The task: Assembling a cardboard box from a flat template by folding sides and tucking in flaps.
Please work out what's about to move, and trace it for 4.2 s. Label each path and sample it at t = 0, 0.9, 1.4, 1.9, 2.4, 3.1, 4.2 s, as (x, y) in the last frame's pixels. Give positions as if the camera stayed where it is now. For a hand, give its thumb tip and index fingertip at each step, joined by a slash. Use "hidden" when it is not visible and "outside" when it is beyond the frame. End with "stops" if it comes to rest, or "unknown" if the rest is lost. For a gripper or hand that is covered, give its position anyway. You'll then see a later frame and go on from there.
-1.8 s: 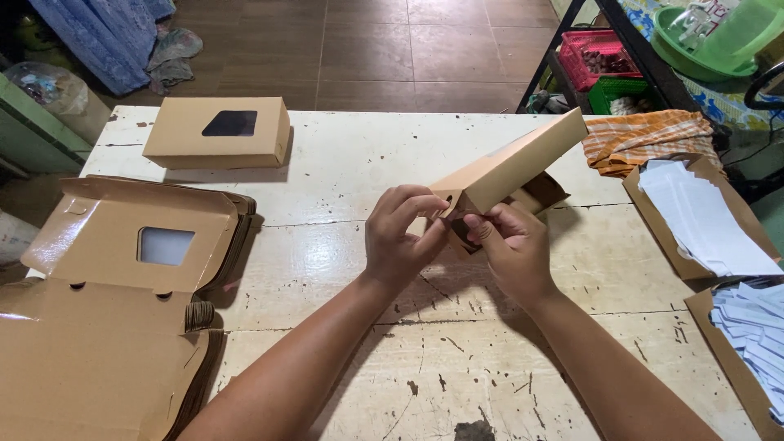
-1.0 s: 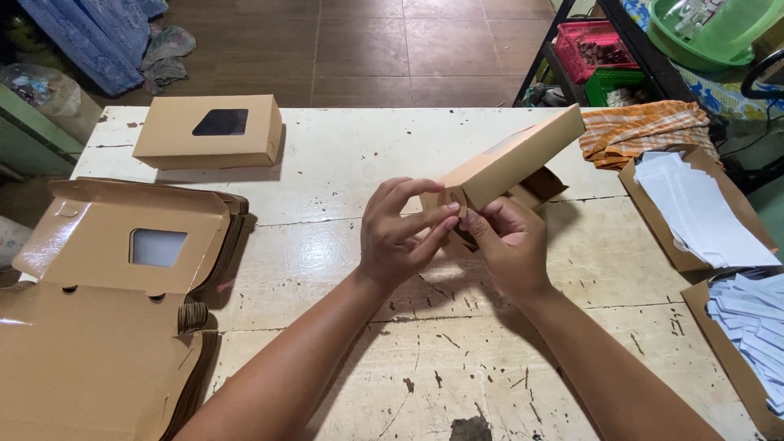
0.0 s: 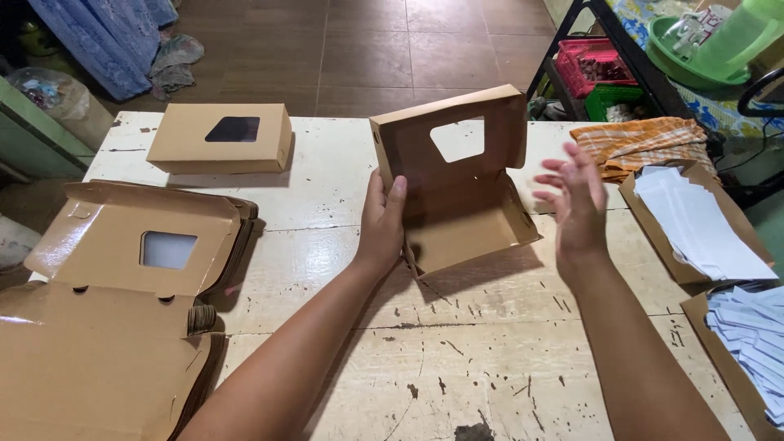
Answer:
brown cardboard box with window: (456, 186) (472, 214) (465, 215) (449, 216) (442, 218) (444, 218) (470, 216)
white paper sheet: hidden hidden hidden hidden hidden (692, 218) (441, 264)
left hand: (400, 176)/(404, 157) (420, 218)/(424, 193) (419, 213)/(421, 188) (409, 217)/(410, 202) (412, 211)/(405, 210) (408, 215)/(408, 201) (409, 210)/(413, 205)
right hand: (563, 157)/(560, 146) (490, 217)/(489, 196) (490, 211)/(495, 190) (641, 164)/(660, 120) (720, 225)/(741, 209) (709, 235)/(706, 235) (438, 309)/(441, 283)

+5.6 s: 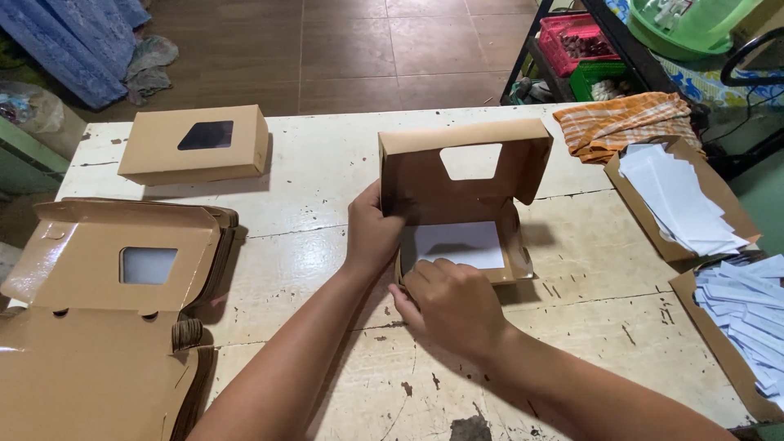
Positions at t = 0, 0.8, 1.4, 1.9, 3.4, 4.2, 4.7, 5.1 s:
brown cardboard box with window: (461, 206) (437, 201) (421, 198) (418, 193) (438, 178) (449, 182) (445, 185) (441, 189)
white paper sheet: (453, 246) (454, 237) (436, 240) (435, 241) (430, 214) hidden hidden hidden
narrow white paper strip: hidden hidden hidden (762, 287) (434, 227) hidden hidden hidden
left hand: (403, 207)/(403, 207) (389, 203)/(392, 202) (390, 203)/(388, 194) (392, 200)/(387, 192) (386, 184)/(383, 186) (415, 222)/(392, 142) (417, 226)/(400, 172) (415, 230)/(401, 177)
right hand: (394, 286)/(418, 293) (426, 294)/(431, 261) outside/(780, 253) (782, 297)/(766, 302) (481, 250)/(509, 204) (473, 223)/(502, 160) (486, 228)/(497, 175) (470, 233)/(494, 187)

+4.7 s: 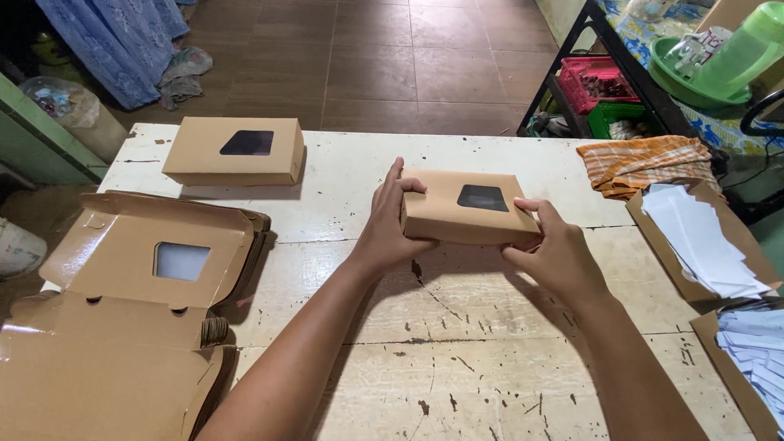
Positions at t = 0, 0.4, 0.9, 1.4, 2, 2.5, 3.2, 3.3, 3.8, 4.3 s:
brown cardboard box with window: (468, 208) (464, 211) (498, 237) (506, 235) (514, 239) (508, 240) (462, 245) (463, 247) (456, 254) (458, 257)
left hand: (438, 245)/(426, 192) (437, 249)/(426, 196) (444, 270)/(455, 197) (437, 250)/(442, 183) (443, 257)/(451, 196) (446, 235)/(450, 205) (406, 236)/(424, 202) (407, 237)/(423, 209) (417, 231)/(428, 212) (395, 213)/(417, 212)
right hand: (505, 252)/(518, 202) (489, 257)/(515, 214) (469, 279)/(465, 221) (470, 272)/(479, 214) (454, 270)/(473, 215) (445, 279)/(464, 229) (501, 222)/(513, 215) (502, 221)/(514, 218) (492, 234)/(495, 210) (447, 315)/(456, 221)

